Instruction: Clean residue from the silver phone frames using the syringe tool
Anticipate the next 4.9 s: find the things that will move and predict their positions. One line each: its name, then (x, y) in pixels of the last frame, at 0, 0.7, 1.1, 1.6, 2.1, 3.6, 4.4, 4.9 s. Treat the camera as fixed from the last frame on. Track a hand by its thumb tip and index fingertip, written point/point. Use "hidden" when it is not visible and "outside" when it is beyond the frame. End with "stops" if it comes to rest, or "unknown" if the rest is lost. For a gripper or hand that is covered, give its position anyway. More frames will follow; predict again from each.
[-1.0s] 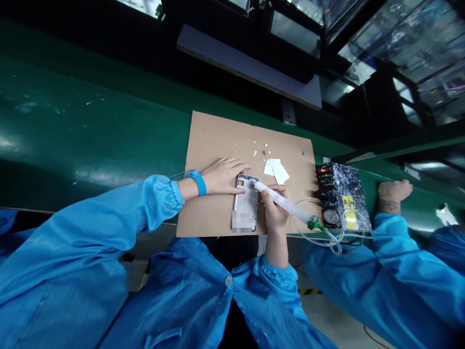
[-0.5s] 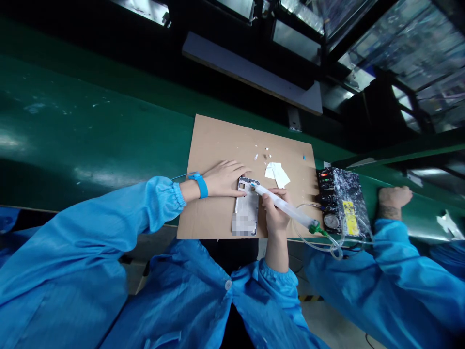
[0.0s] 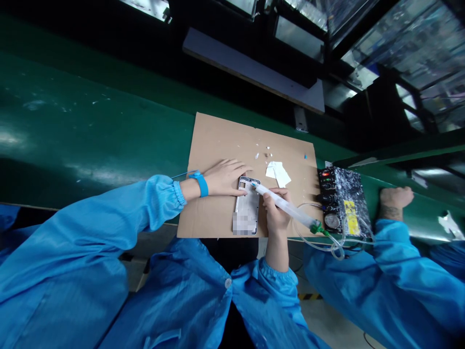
white dispensing syringe with green cap: (288, 207) (287, 207) (286, 207) (287, 207) (286, 206) (284, 206) (293, 212) (303, 217)
silver phone frame: (246, 207) (245, 207) (246, 207) (246, 207) (246, 207) (247, 206) (247, 205) (235, 171)
left hand: (245, 193)/(251, 172) (245, 193)/(252, 172) (246, 193)/(252, 172) (246, 194)/(252, 173) (246, 194)/(252, 172) (246, 193)/(251, 172) (245, 192)/(250, 172) (226, 157)/(227, 137)
right hand: (264, 191)/(269, 193) (264, 191)/(270, 194) (264, 191)/(269, 193) (264, 191)/(269, 193) (263, 191)/(268, 193) (262, 190)/(266, 192) (273, 193)/(274, 194) (292, 196)/(294, 195)

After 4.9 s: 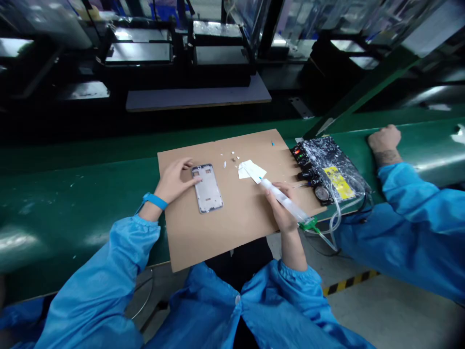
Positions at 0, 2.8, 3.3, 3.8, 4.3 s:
silver phone frame: (207, 188) (198, 129) stops
left hand: (199, 178)/(192, 161) (160, 234)/(161, 201) (153, 227)/(151, 217) (148, 229)/(148, 223) (141, 246)/(145, 261)

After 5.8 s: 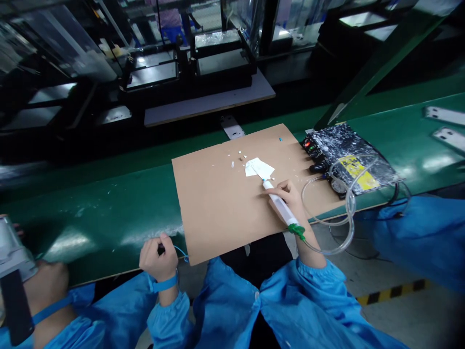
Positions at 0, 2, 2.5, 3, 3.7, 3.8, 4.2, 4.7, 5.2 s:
white dispensing syringe with green cap: (281, 207) hidden hidden hidden (284, 202) (270, 198) (256, 196) stops
silver phone frame: hidden (80, 165) (80, 165) (173, 171) (218, 208) (216, 208) (212, 205) (213, 208) (213, 210)
left hand: (162, 233)/(167, 248) (103, 189)/(114, 188) (116, 167)/(82, 167) (184, 185)/(164, 171) (236, 200)/(231, 170) (236, 198)/(230, 168) (237, 195)/(228, 172) stops

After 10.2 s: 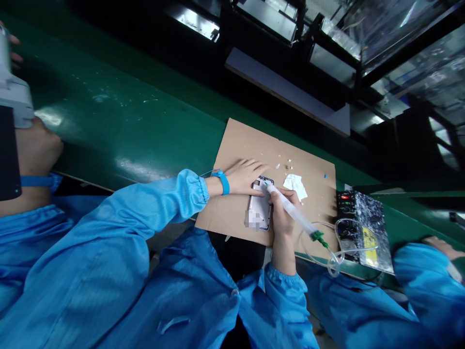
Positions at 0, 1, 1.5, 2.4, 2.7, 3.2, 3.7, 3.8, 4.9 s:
white dispensing syringe with green cap: (293, 210) (292, 210) (291, 210) (292, 210) (299, 215) (300, 216) (297, 216) (298, 216) hidden
silver phone frame: (259, 204) (259, 203) (259, 203) (260, 203) (255, 187) (248, 99) (265, 97) stops
left hand: (264, 195)/(269, 169) (264, 194)/(269, 170) (265, 194)/(269, 170) (265, 194)/(269, 169) (254, 178)/(262, 152) (224, 122)/(221, 126) (229, 129)/(228, 119) (229, 130)/(228, 121) (237, 138)/(234, 126)
right hand: (272, 189)/(276, 193) (271, 189)/(274, 192) (272, 189)/(275, 191) (273, 188)/(276, 190) (283, 190)/(283, 193) stops

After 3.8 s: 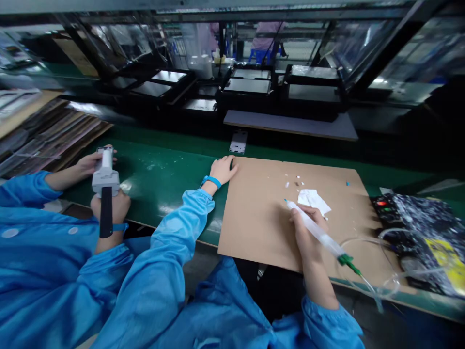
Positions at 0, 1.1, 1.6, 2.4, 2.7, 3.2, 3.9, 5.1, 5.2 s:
white dispensing syringe with green cap: (317, 231) hidden hidden (326, 236) (324, 237) (324, 235) (325, 237) (320, 236) (319, 236)
silver phone frame: hidden (68, 164) (68, 164) (68, 164) (197, 134) (236, 165) (323, 234) (282, 230) (282, 230)
left hand: (235, 164)/(233, 158) (243, 169)/(239, 160) (246, 167)/(240, 159) (200, 150)/(191, 141) (193, 145)/(173, 138) unknown

